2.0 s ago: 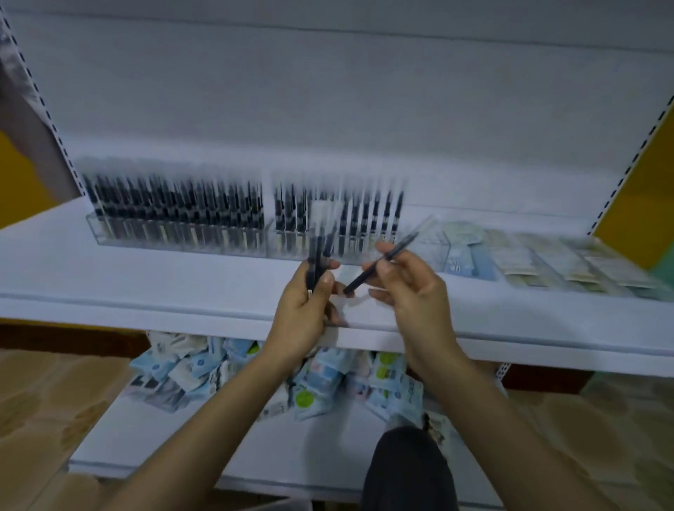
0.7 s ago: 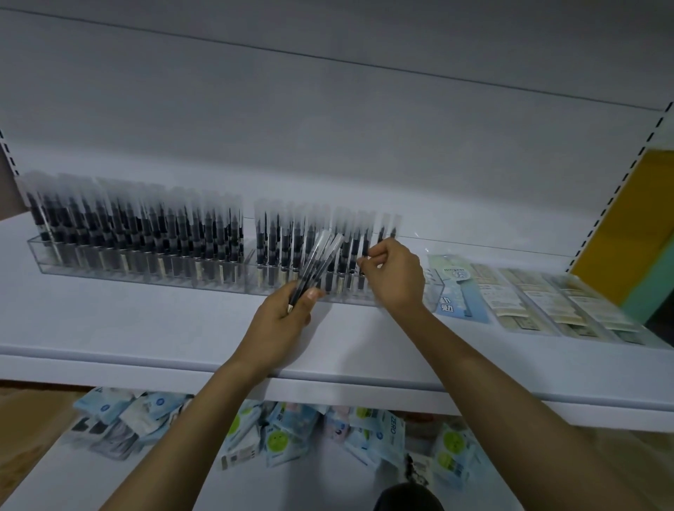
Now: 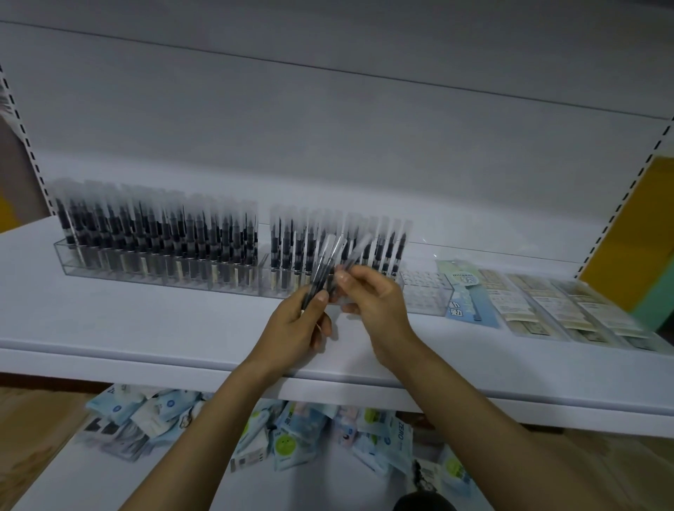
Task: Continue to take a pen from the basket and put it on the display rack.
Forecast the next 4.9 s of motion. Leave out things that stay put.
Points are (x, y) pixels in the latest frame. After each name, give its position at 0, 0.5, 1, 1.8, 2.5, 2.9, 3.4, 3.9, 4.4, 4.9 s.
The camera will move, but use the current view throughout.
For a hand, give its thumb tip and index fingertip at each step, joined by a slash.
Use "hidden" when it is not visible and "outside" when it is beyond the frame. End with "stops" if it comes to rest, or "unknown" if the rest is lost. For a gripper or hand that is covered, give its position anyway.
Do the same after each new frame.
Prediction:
small bunch of black pens: (323, 270) (341, 276) (341, 273) (342, 276) (332, 275) hidden hidden hidden hidden hidden
black pen with clear cap: (347, 266) (414, 226) (399, 239) (388, 258) hidden hidden hidden hidden hidden hidden
black pen with clear cap: hidden hidden hidden hidden (347, 280) (436, 234) (402, 256) (398, 258) hidden hidden
black pen with clear cap: hidden hidden hidden hidden hidden (321, 289) (335, 298) (337, 297) (347, 289) (383, 236)
left hand: (324, 289)/(336, 297) (325, 289)/(338, 304) (323, 288)/(336, 305) (326, 291)/(336, 306) (315, 291)/(328, 313) (329, 306)/(323, 304) (337, 313)/(329, 309) (337, 313)/(332, 309) (349, 319)/(331, 310) (289, 306)/(275, 273)
right hand: (339, 275)/(334, 275) (410, 230)/(415, 225) (396, 247)/(398, 245) (387, 264)/(397, 259) (345, 279)/(344, 286) (432, 238)/(438, 235) (400, 257)/(404, 255) (395, 263)/(402, 262) (339, 302)/(338, 303) (383, 236)/(390, 232)

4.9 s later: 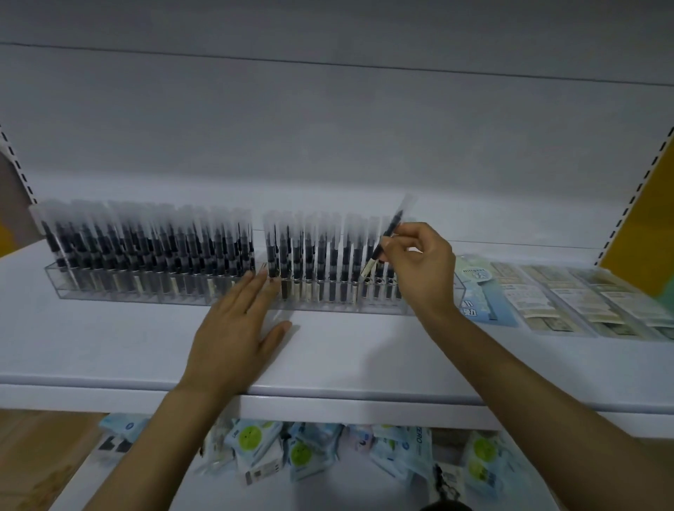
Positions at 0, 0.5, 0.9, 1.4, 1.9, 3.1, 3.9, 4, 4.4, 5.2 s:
black pen with clear cap: (385, 238) (378, 247) (372, 255) (372, 263) (379, 266) hidden hidden hidden hidden hidden
left hand: (289, 319)/(274, 284) (293, 326)/(272, 277) (294, 326)/(275, 280) (292, 328)/(273, 275) (279, 324)/(267, 284) outside outside outside outside outside
right hand: (385, 238)/(392, 233) (377, 246)/(382, 243) (369, 254)/(377, 250) (371, 264)/(377, 261) (372, 278)/(385, 272) outside outside outside outside outside

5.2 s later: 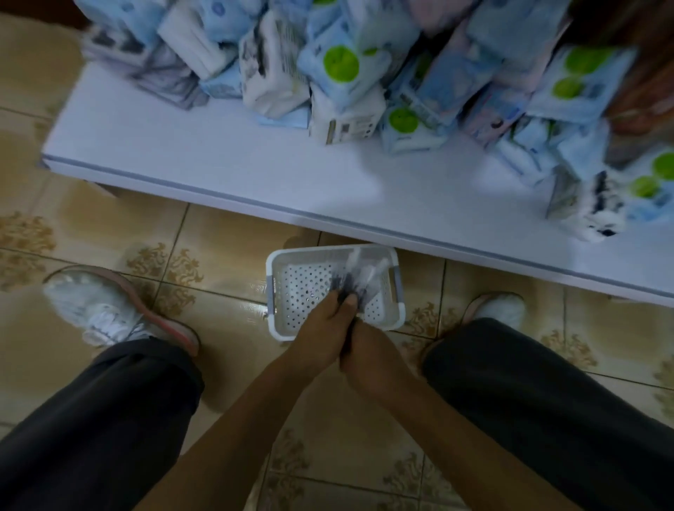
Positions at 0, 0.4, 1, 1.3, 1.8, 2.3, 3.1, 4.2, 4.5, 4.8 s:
large bunch of black pens: (355, 287) (429, 260) hidden hidden hidden hidden hidden hidden hidden hidden
left hand: (352, 293)/(360, 301) (459, 260)/(437, 263) unknown
right hand: (332, 339)/(325, 339) (433, 375)/(422, 423) unknown

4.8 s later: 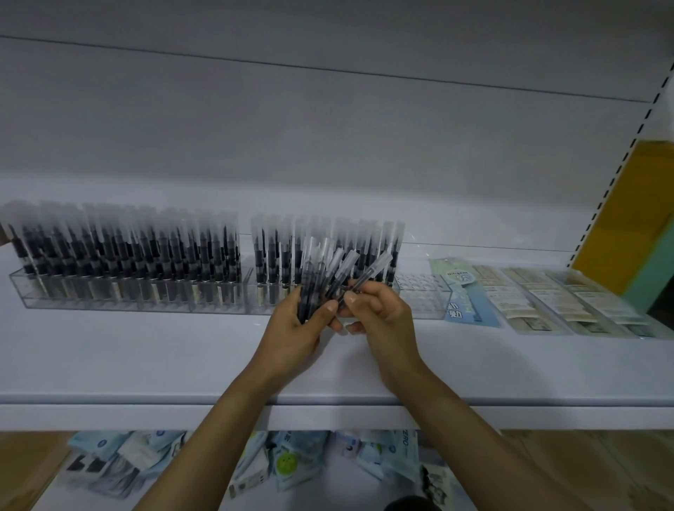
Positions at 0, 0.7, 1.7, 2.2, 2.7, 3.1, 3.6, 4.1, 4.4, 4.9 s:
black pen with clear cap: (360, 282) (410, 240) (383, 269) (383, 268) hidden hidden hidden hidden hidden hidden
black pen with clear cap: hidden hidden hidden hidden (360, 277) (429, 243) (399, 260) stops
left hand: (334, 299)/(339, 297) (330, 296)/(333, 307) (330, 296)/(332, 304) (328, 294)/(333, 307) (335, 297)/(341, 302) (334, 295)/(334, 313) (333, 295)/(333, 308) (333, 295)/(332, 315) (325, 289)/(336, 300) (332, 290)/(330, 312)
right hand: (349, 295)/(349, 290) (407, 248)/(413, 236) (379, 277)/(387, 266) (389, 269)/(401, 262) (349, 288)/(355, 279) (427, 249)/(430, 233) (403, 266)/(406, 244) (395, 277)/(399, 266) (395, 276)/(399, 267) (329, 294)/(332, 292)

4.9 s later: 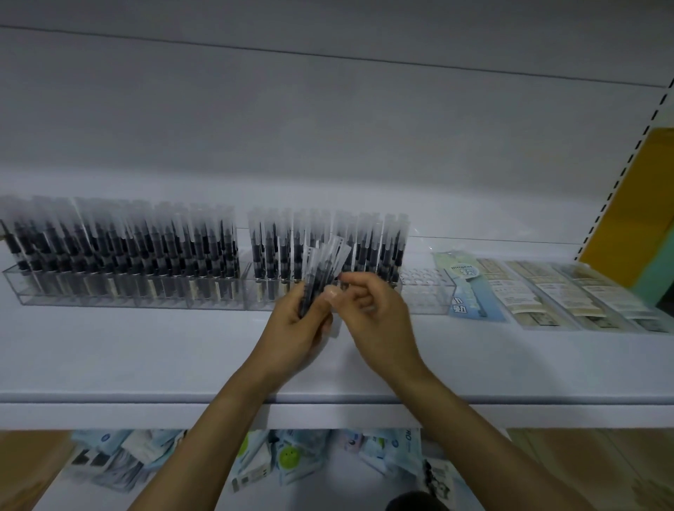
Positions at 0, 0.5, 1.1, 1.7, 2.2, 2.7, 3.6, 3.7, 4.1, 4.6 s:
large bunch of black pens: (320, 277) (313, 280) (314, 280) (314, 279) (317, 286) (347, 273) (339, 267) stops
black pen with clear cap: hidden (341, 278) (426, 230) (404, 255) hidden hidden hidden hidden hidden hidden
black pen with clear cap: hidden hidden hidden hidden hidden hidden (441, 231) (432, 235) (416, 255) (416, 254)
left hand: (331, 287)/(329, 309) (327, 288)/(339, 289) (322, 284)/(334, 293) (321, 287)/(334, 291) (296, 267)/(343, 303) (336, 300)/(345, 316) (331, 293)/(346, 300) stops
right hand: (328, 290)/(331, 288) (337, 283)/(334, 286) (433, 223)/(429, 215) (402, 255)/(411, 252) (360, 288)/(368, 287) (347, 243)/(335, 248) (441, 230)/(444, 211) (427, 239)/(429, 221) (408, 262)/(417, 256) (412, 259)/(424, 248)

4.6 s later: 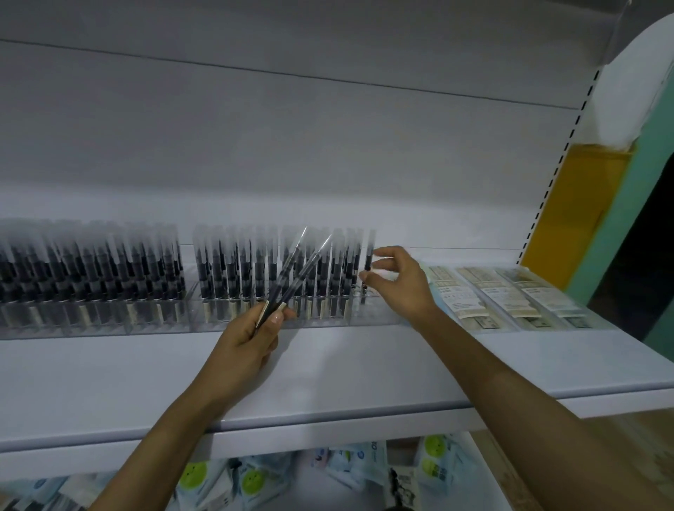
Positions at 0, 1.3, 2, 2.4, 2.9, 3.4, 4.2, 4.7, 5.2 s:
black pen with clear cap: hidden (306, 298) (408, 249) (413, 245) (383, 255) (383, 255) (377, 265) stops
black pen with clear cap: hidden (292, 289) (263, 291) (280, 304) (281, 302) (283, 302) (291, 298) (308, 288) (444, 242)
left hand: (276, 309)/(294, 313) (291, 331)/(297, 332) (280, 320)/(285, 319) (290, 329)/(298, 320) (289, 329)/(298, 317) (290, 330)/(300, 315) (294, 332)/(288, 326) (292, 320)/(312, 317) (229, 341)/(212, 298)
right hand: (363, 270)/(374, 258) (294, 314)/(288, 290) (400, 251)/(405, 248) (406, 249)/(410, 245) (373, 269)/(377, 265) (372, 267)/(377, 269) (398, 258)/(405, 253) (295, 309)/(293, 312) (435, 243)/(427, 244)

